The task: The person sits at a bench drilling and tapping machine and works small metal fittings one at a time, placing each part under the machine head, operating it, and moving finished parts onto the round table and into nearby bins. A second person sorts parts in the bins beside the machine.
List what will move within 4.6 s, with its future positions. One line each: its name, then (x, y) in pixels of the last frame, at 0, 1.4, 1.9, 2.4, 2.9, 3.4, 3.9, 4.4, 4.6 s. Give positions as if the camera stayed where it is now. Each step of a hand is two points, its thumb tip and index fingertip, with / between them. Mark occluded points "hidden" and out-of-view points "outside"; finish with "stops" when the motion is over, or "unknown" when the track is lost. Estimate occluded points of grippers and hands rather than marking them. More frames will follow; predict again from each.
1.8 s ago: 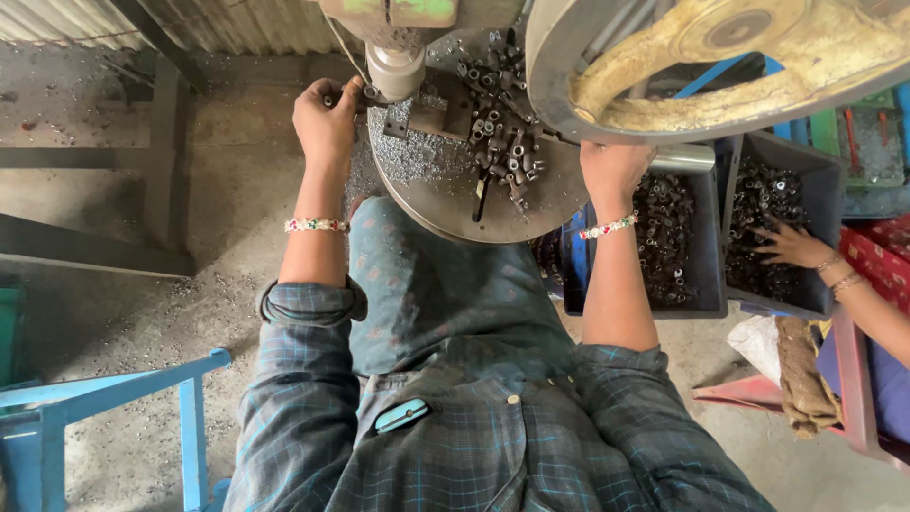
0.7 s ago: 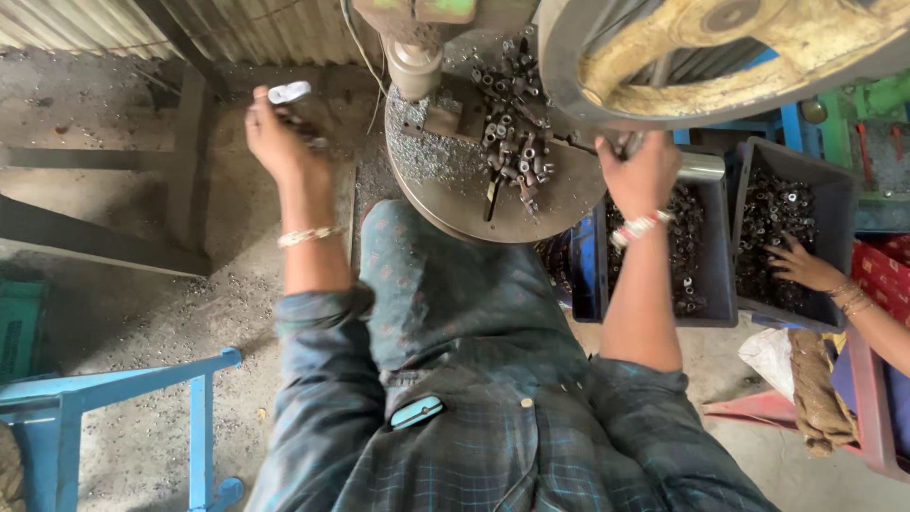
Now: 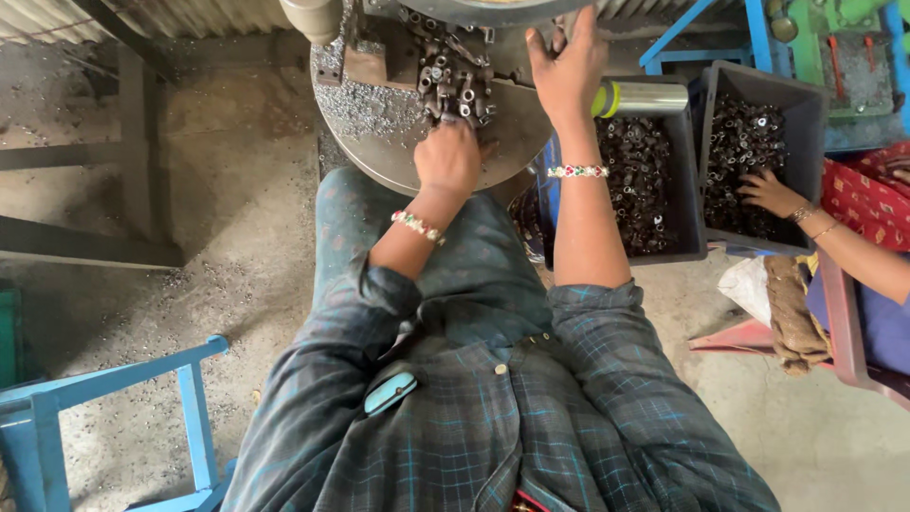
steel drill feed lever: (563, 26) outside (722, 124) (812, 68) outside (575, 14) (569, 37) (563, 58) (557, 46)
handful of small metal fittings: (452, 117) (302, 71) (296, 68) (279, 70) (293, 65) (306, 79) (303, 69) (230, 158) (348, 207)
left hand: (494, 148)/(464, 140) (315, 37)/(313, 41) (301, 40)/(303, 39) (270, 41)/(276, 47) (278, 28)/(288, 57) (302, 38)/(309, 65) (304, 26)/(313, 36) (202, 140)/(213, 139) (341, 177)/(339, 176)
right hand: (530, 32)/(568, 6) (544, 43)/(565, 29) outside (516, 27)/outside (528, 58)/(564, 40) (522, 43)/(556, 11) unknown

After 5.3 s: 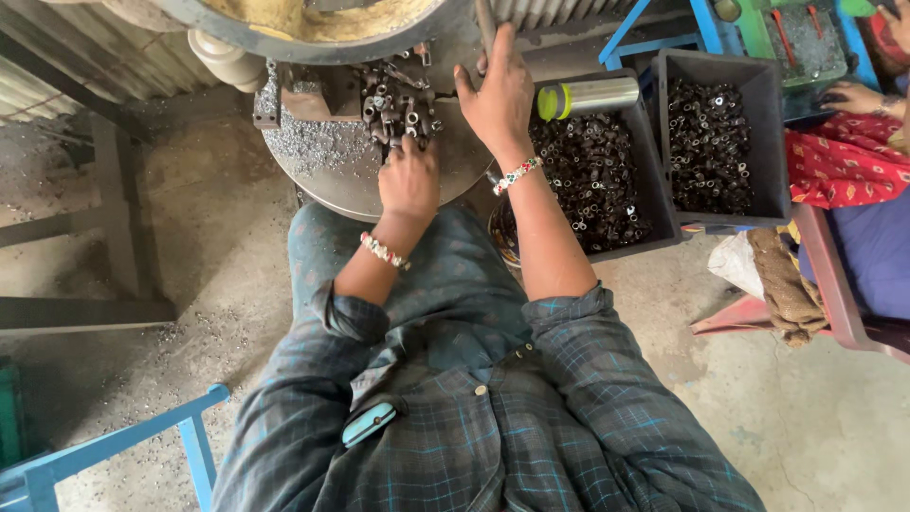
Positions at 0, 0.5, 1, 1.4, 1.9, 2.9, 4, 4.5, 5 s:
steel drill feed lever: (485, 21) (486, 26) (500, 34) (502, 51) outside outside outside stops
handful of small metal fittings: (407, 138) (397, 144) (321, 181) (303, 174) (210, 148) (188, 83) (216, 110) (207, 118) (217, 97)
left hand: (427, 160)/(429, 146) (410, 162)/(407, 146) (346, 171)/(325, 157) (327, 178)/(318, 164) (241, 139)/(221, 133) (214, 84)/(207, 72) (238, 99)/(229, 92) (230, 108)/(225, 104) (241, 98)/(238, 89)
right hand: (459, 68)/(496, 34) (461, 69)/(499, 34) (468, 68)/(505, 28) (479, 63)/(527, 13) (482, 61)/(512, 39) (484, 59)/(513, 41) (485, 62)/(516, 47) stops

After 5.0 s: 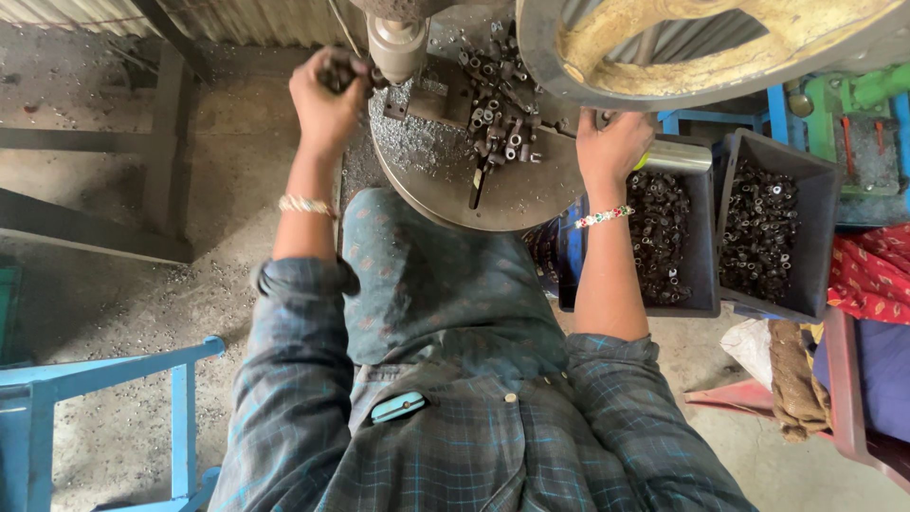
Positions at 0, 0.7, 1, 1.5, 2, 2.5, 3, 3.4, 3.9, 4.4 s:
steel drill feed lever: (646, 46) (709, 157) (643, 45) (643, 32) (642, 37) (645, 59) (728, 143) (645, 51) (640, 40) (637, 43)
handful of small metal fittings: (338, 74) (342, 82) (338, 87) (329, 85) (333, 72) (351, 89) (353, 83) (343, 83) (339, 82) (276, 104)
left hand: (358, 80)/(360, 71) (370, 79)/(370, 72) (362, 77)/(359, 72) (334, 58)/(333, 77) (355, 54)/(351, 60) (371, 70)/(362, 83) (371, 58)/(371, 71) (352, 52)/(351, 66) (347, 49)/(350, 64) (239, 58)/(266, 66)
right hand: (586, 103)/(616, 103) outside (577, 102)/(630, 74) (576, 111)/(629, 85) (580, 107)/(620, 99) (573, 90)/(614, 66) (578, 6)/outside (583, 134)/(634, 106) (580, 124)/(637, 92) (579, 123)/(633, 97)

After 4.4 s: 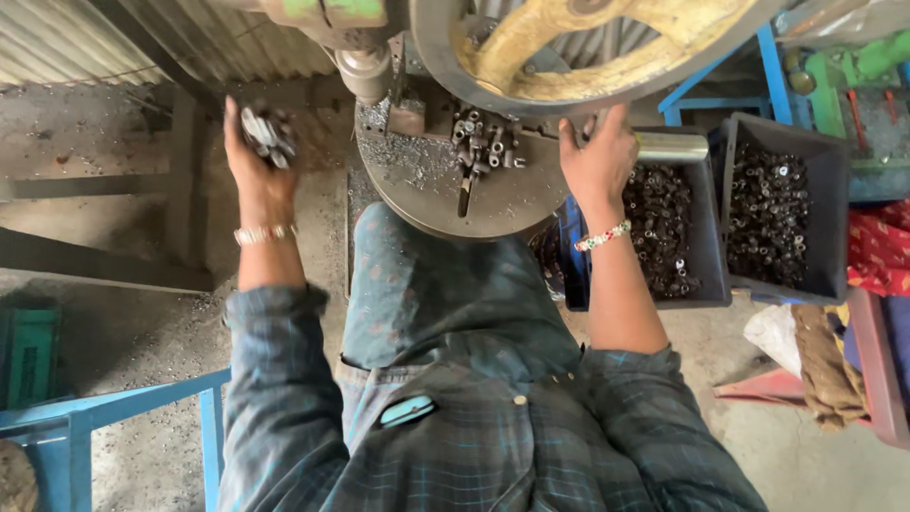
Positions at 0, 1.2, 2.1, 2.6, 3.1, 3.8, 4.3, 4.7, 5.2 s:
steel drill feed lever: (610, 40) (580, 82) (599, 85) (606, 91) (615, 30) (741, 146) (610, 19) (613, 34) (799, 194)
handful of small metal fittings: (267, 135) (552, 264) hidden hidden hidden hidden hidden hidden hidden
handful of small metal fittings: hidden hidden (443, 155) (332, 117) (340, 104) (339, 108) (328, 111) (345, 119) (349, 125)
left hand: (229, 96)/(255, 101) (568, 269)/(565, 260) (450, 157)/(441, 143) (346, 116)/(334, 102) (343, 90)/(352, 80) (345, 91)/(345, 87) (327, 84)/(329, 107) (344, 82)/(345, 101) (351, 97)/(351, 114)
right hand: (563, 124)/(613, 94) (537, 134)/(569, 102) (553, 116)/(614, 70) (558, 114)/(613, 66) (559, 109)/(596, 87) (538, 37)/outside (552, 113)/(617, 70) (550, 108)/(598, 85) (547, 69)/(601, 31)

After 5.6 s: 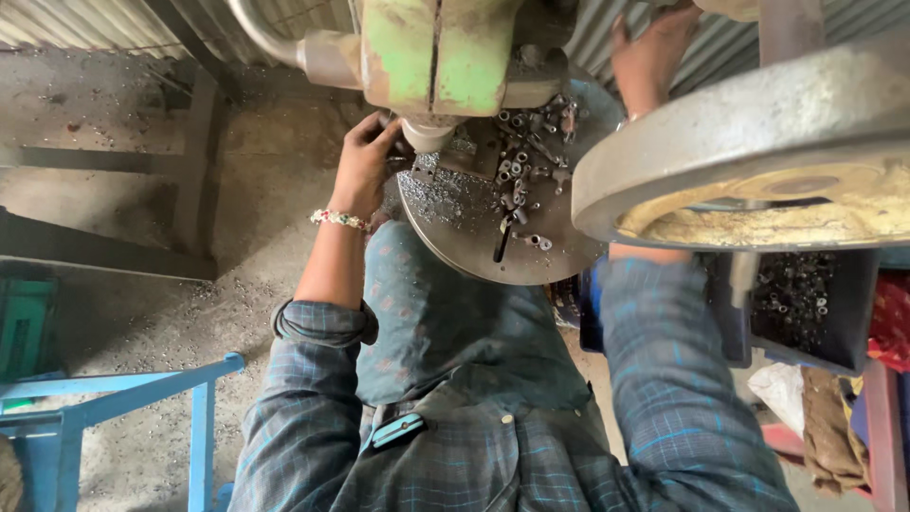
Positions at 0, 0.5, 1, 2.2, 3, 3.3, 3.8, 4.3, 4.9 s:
steel drill feed lever: (744, 270) (686, 102) (646, 155) (680, 97) (759, 207) (678, 91) (678, 79) (679, 92) (781, 221)
handful of small metal fittings: (391, 142) (256, 124) hidden hidden hidden hidden hidden hidden hidden
handful of small metal fittings: hidden hidden (513, 214) (386, 148) (386, 153) (351, 143) (379, 134) (374, 119) (389, 140)
left hand: (400, 115)/(400, 126) (221, 116)/(245, 120) (513, 241)/(526, 218) (388, 146)/(387, 130) (398, 123)/(401, 122) (345, 109)/(348, 124) (373, 98)/(382, 119) (386, 93)/(381, 107) (401, 109)/(405, 125)
right hand: (616, 24)/outside (614, 168)/(666, 149) (612, 153)/(672, 133) (616, 158)/(659, 147) (595, 72)/(647, 30) (601, 158)/(658, 129) (604, 159)/(681, 126) (606, 160)/(652, 156) (602, 75)/(660, 33)

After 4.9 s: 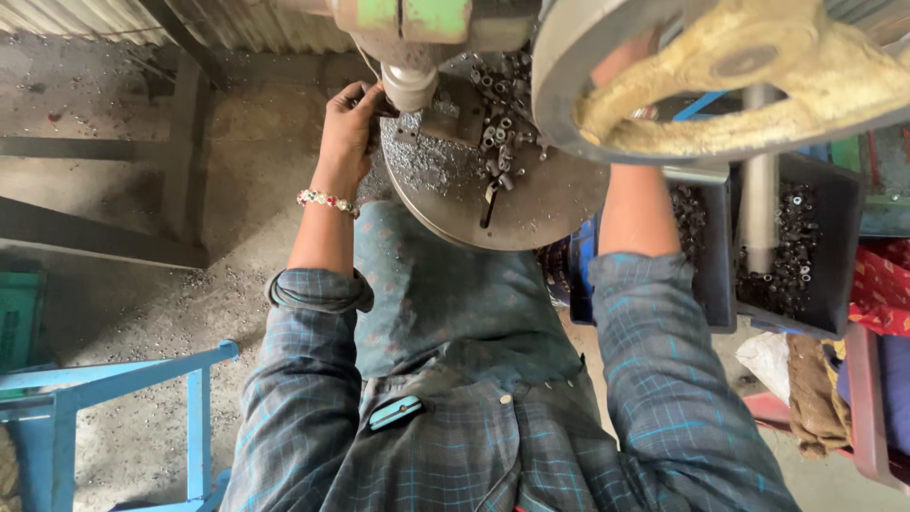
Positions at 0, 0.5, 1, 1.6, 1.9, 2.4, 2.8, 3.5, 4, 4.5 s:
steel drill feed lever: (759, 178) (655, 65) (625, 121) (625, 120) (663, 51) (663, 52) (648, 64) (643, 75) (663, 39) (661, 45)
handful of small metal fittings: (373, 108) (276, 92) hidden hidden hidden hidden hidden hidden hidden hidden
handful of small metal fittings: hidden hidden (491, 180) (424, 162) (339, 121) (353, 105) (370, 99) (368, 110) (337, 98) (367, 97)
left hand: (383, 76)/(387, 92) (252, 83)/(273, 89) (499, 194)/(489, 181) (441, 160)/(432, 151) (355, 103)/(354, 106) (381, 86)/(371, 99) (382, 80)/(385, 93) (375, 97)/(374, 92) (325, 78)/(333, 94) (367, 75)/(371, 89)
right hand: (582, 39)/outside (591, 116)/(633, 86) (596, 124)/(661, 93) (596, 124)/(648, 97) (599, 124)/(644, 103) (601, 122)/(641, 107) (585, 103)/(631, 76) (582, 95)/(621, 64) (591, 128)/(653, 95) (591, 129)/(643, 106)

